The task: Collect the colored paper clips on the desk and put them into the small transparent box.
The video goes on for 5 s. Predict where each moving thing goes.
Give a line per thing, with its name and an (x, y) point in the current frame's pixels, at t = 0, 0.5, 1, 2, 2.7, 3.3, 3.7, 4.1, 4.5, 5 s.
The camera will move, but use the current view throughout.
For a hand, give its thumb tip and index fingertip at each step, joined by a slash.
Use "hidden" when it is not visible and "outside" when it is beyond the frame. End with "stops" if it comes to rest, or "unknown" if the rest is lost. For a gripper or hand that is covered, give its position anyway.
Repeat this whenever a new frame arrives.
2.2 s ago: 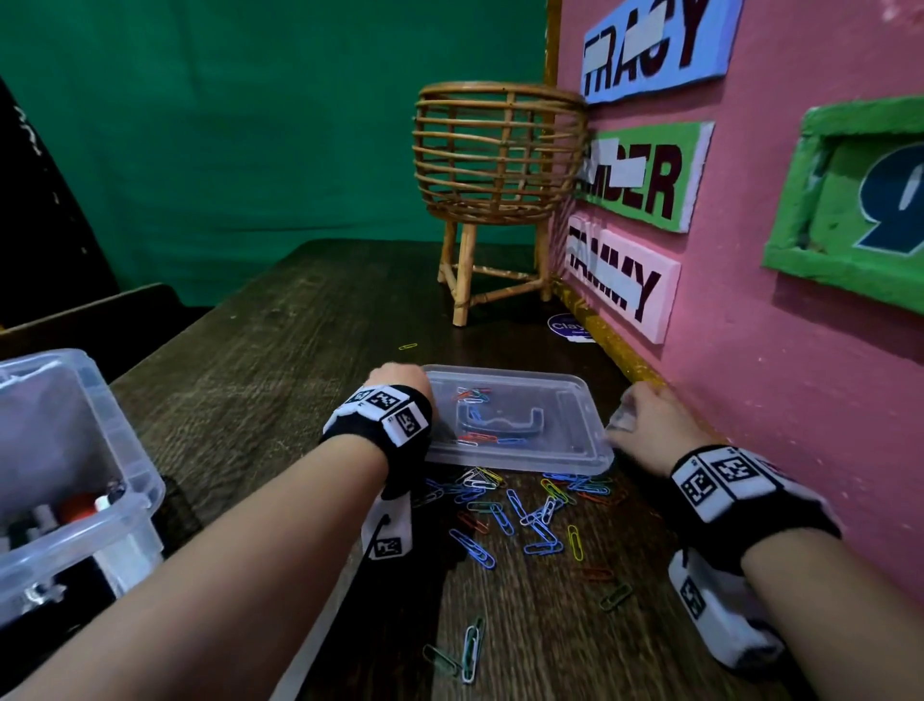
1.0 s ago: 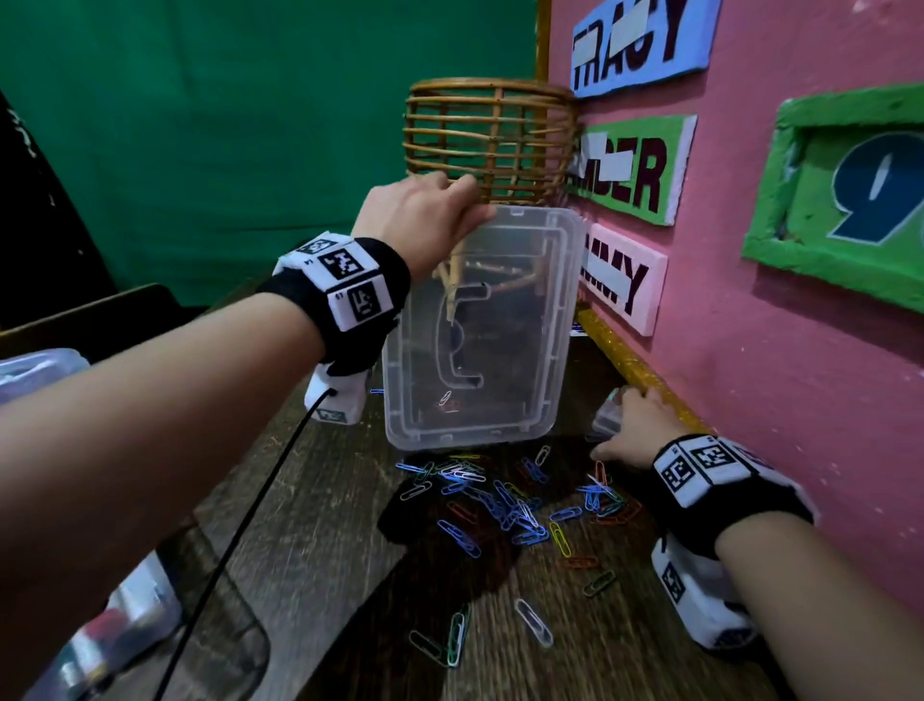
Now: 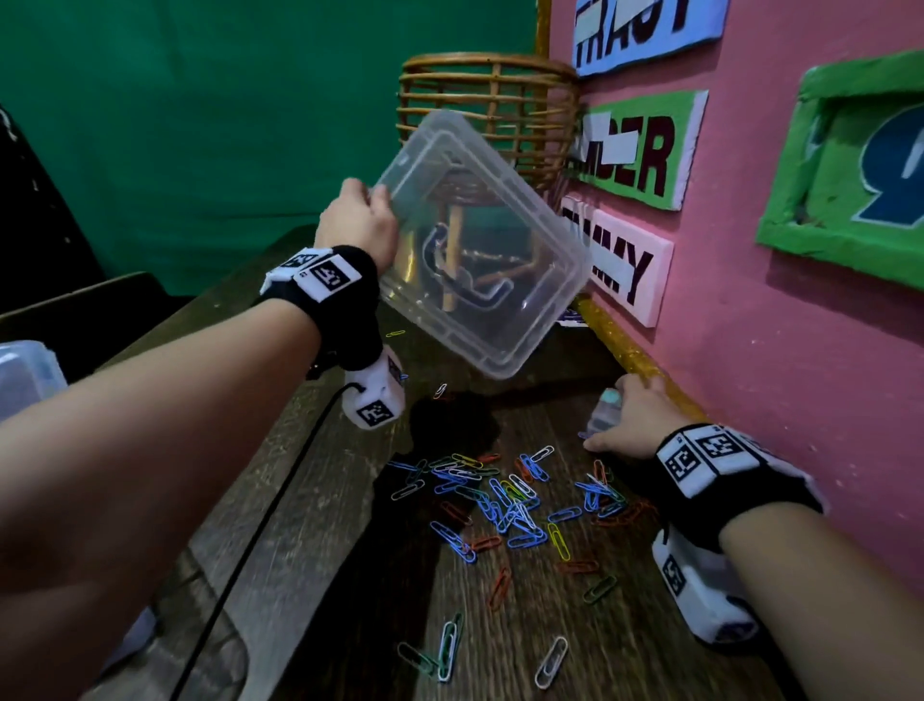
clear plastic lid with handle: (474, 246) (511, 332) (522, 353) stops
small transparent hinged box: (605, 413) (602, 422) (597, 413) (584, 399) (557, 415) (460, 461) (444, 486) (445, 494) (439, 489) (438, 465)
bunch of colored paper clips: (508, 509) (508, 509) (508, 509) (508, 509) (512, 510) (531, 523) (531, 523) (531, 523) (519, 511) (525, 493)
left hand: (379, 180)/(371, 197) (443, 314)/(441, 315) (428, 392)/(436, 376) (393, 351)/(391, 347) (491, 422)/(479, 395) (446, 409)/(425, 407) (432, 435)/(417, 436) (434, 444)/(414, 441) (426, 435)/(406, 439) (423, 413)/(406, 412)
right hand: (580, 446)/(620, 388) (585, 446)/(607, 400) (591, 389)/(592, 363) (607, 383)/(595, 398) (570, 420)/(567, 421) (589, 664)/(680, 557) (548, 677)/(621, 574) outside (506, 587)/(534, 538) (576, 542)/(637, 486)

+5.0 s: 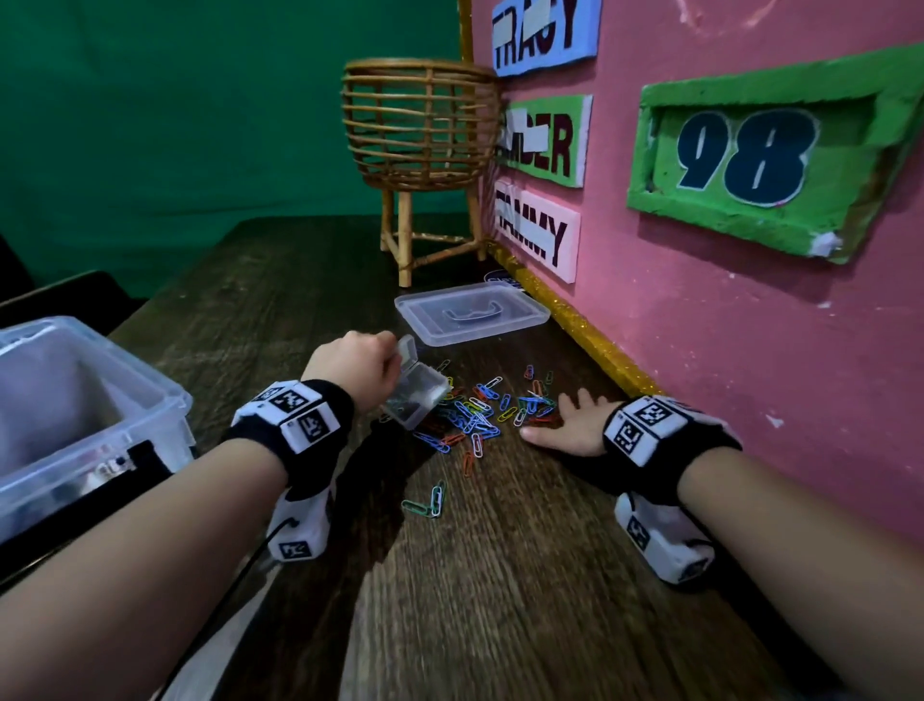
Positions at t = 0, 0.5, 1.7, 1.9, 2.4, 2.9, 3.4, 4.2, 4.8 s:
small transparent hinged box: (414, 387) (391, 341) (511, 338) (512, 338) (526, 339) (521, 341) (535, 333) (540, 344) (534, 346)
bunch of colored paper clips: (482, 413) (468, 414) (468, 414) (481, 419) (469, 416) (469, 416) (472, 389) (465, 425) (481, 423)
left hand: (400, 348)/(385, 351) (367, 317)/(359, 316) (434, 365)/(425, 354) (461, 402)/(457, 388) (424, 408)/(410, 389) (432, 504)/(429, 491) (534, 454)/(553, 430) (497, 385)/(489, 380) (487, 415)/(467, 386)
right hand: (521, 432)/(563, 395) (510, 380)/(550, 349) (517, 342)/(527, 335) (516, 347)/(528, 323) (530, 352)/(548, 326) (527, 355)/(545, 328) (541, 350)/(562, 326) (543, 365)/(569, 329) (539, 364)/(565, 330)

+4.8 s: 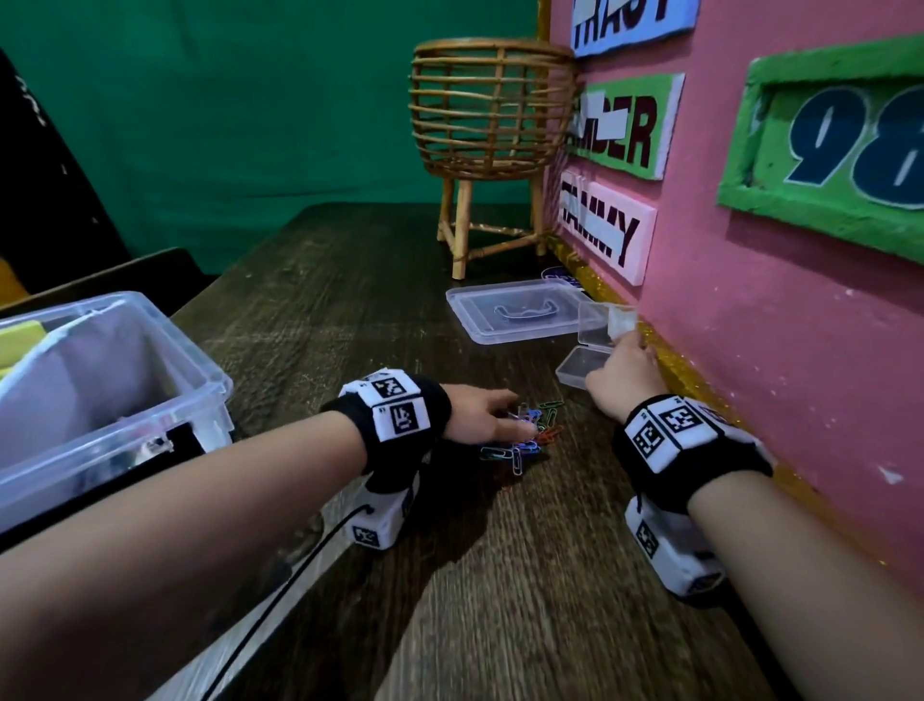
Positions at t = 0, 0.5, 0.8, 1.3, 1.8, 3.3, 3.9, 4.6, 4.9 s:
small transparent hinged box: (591, 354) (587, 355) (572, 365) (529, 391) (533, 388) (537, 381) (590, 342) (575, 349) (574, 361)
bunch of colored paper clips: (525, 434) (520, 441) (502, 435) (520, 372) (528, 393) (531, 389) (583, 357) (571, 364) (571, 378)
left hand: (533, 426)/(514, 391) (520, 461)/(544, 432) (502, 441)/(524, 427) (514, 375)/(529, 357) (537, 389)/(532, 365) (509, 361)/(525, 360) (553, 415)/(576, 400) (519, 457)/(517, 454) (494, 417)/(476, 396)
right hand: (595, 375)/(628, 339) (598, 374)/(618, 342) (591, 382)/(600, 351) (540, 397)/(534, 369) (542, 396)/(537, 368) (555, 388)/(539, 366) (605, 358)/(620, 332) (597, 364)/(598, 336) (599, 376)/(594, 347)

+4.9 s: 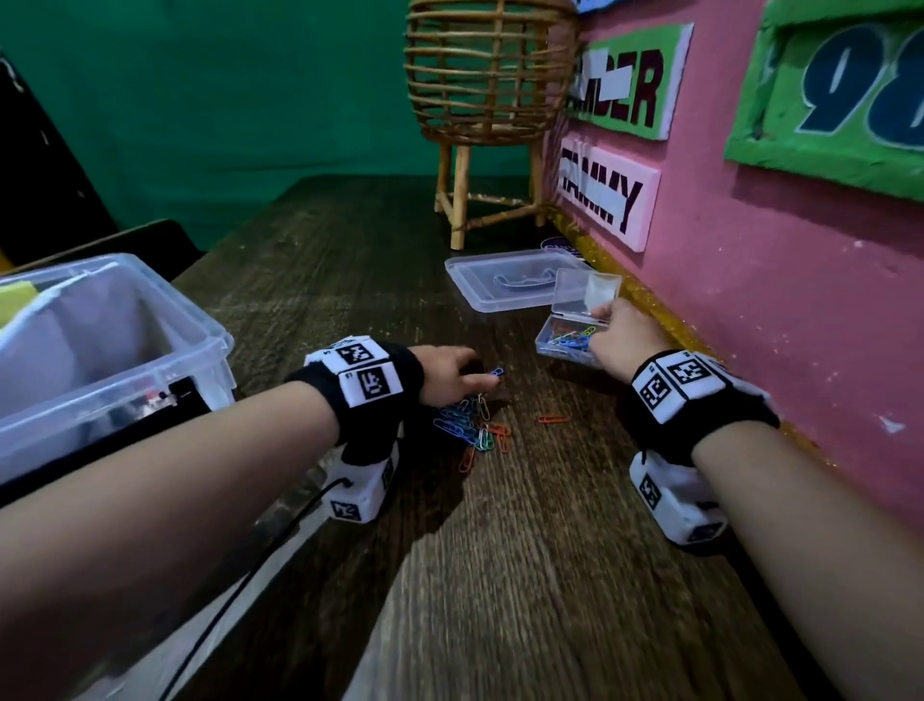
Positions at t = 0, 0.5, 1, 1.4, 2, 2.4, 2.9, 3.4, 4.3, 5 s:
small transparent hinged box: (576, 325) (569, 342) (552, 354) (537, 361) (529, 369) stops
bunch of colored paper clips: (573, 341) (567, 356) (551, 369) (536, 378) (527, 384) (531, 382) (537, 383) (536, 389) stops
left hand: (497, 380)/(478, 362) (530, 410)/(517, 362) (533, 437)/(563, 415) (488, 472)/(520, 401) (477, 378)/(486, 371) (531, 359)/(547, 339) (528, 386)/(523, 367) (528, 376)/(539, 372) (536, 358)/(542, 349) (529, 373)/(540, 371)
right hand: (601, 339)/(596, 311) (592, 349)/(585, 324) (580, 361)/(561, 343) (562, 372)/(545, 352) (552, 384)/(538, 361) (553, 384)/(537, 358) (556, 384)/(546, 375) (558, 386)/(546, 362) (555, 377)/(544, 361) (555, 379)/(547, 377)

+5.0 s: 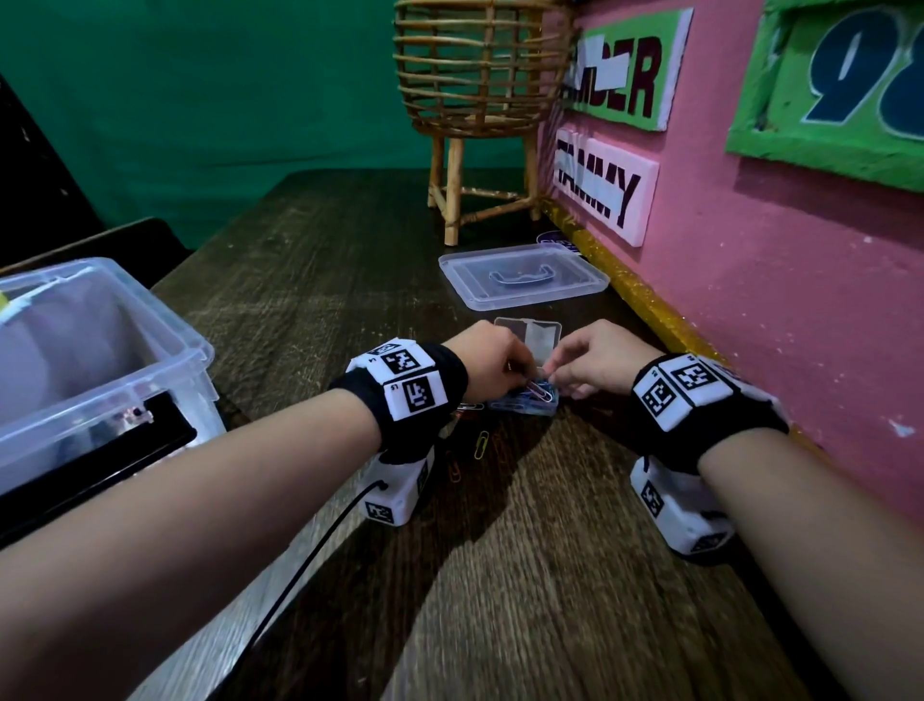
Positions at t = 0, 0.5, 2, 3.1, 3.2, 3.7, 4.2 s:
left hand: (526, 375)/(537, 373) (529, 378)/(550, 379) (503, 356)/(497, 350) (497, 373)/(507, 368) (499, 381)/(515, 376) (514, 382)/(524, 379) (468, 440)/(472, 408)
right hand: (552, 381)/(545, 379) (549, 383)/(543, 369) (557, 361)/(547, 364) stops

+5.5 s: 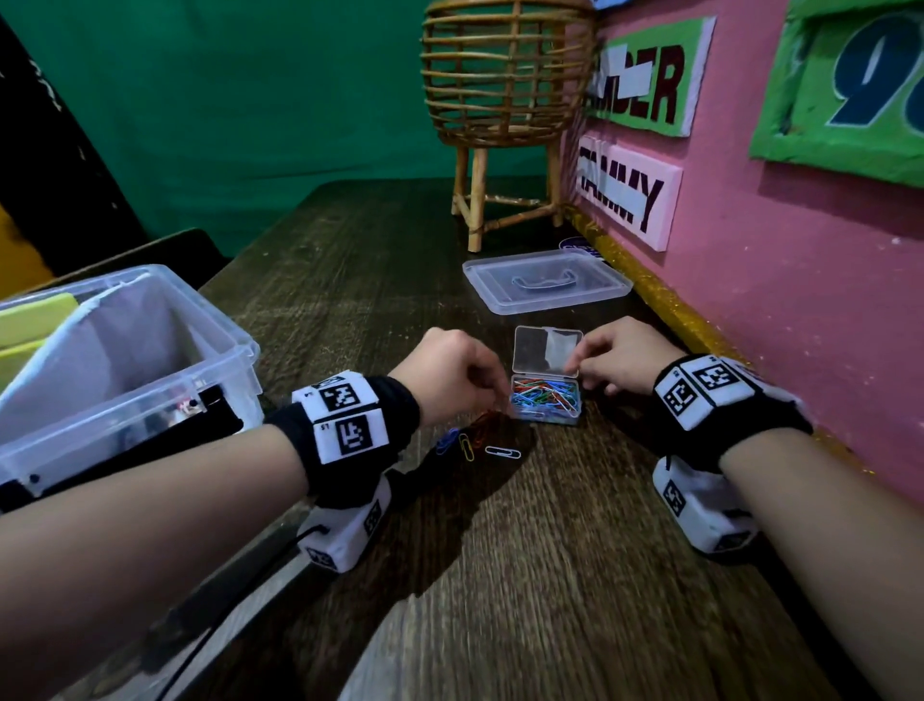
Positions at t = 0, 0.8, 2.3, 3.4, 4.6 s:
left hand: (494, 398)/(507, 390) (497, 444)/(500, 439) (540, 374)/(546, 374) (478, 442)/(469, 443) (491, 446)/(490, 444)
right hand: (577, 364)/(564, 371) (578, 366)/(568, 377) (553, 386)/(545, 383) (551, 362)/(549, 363) (542, 410)/(543, 397)

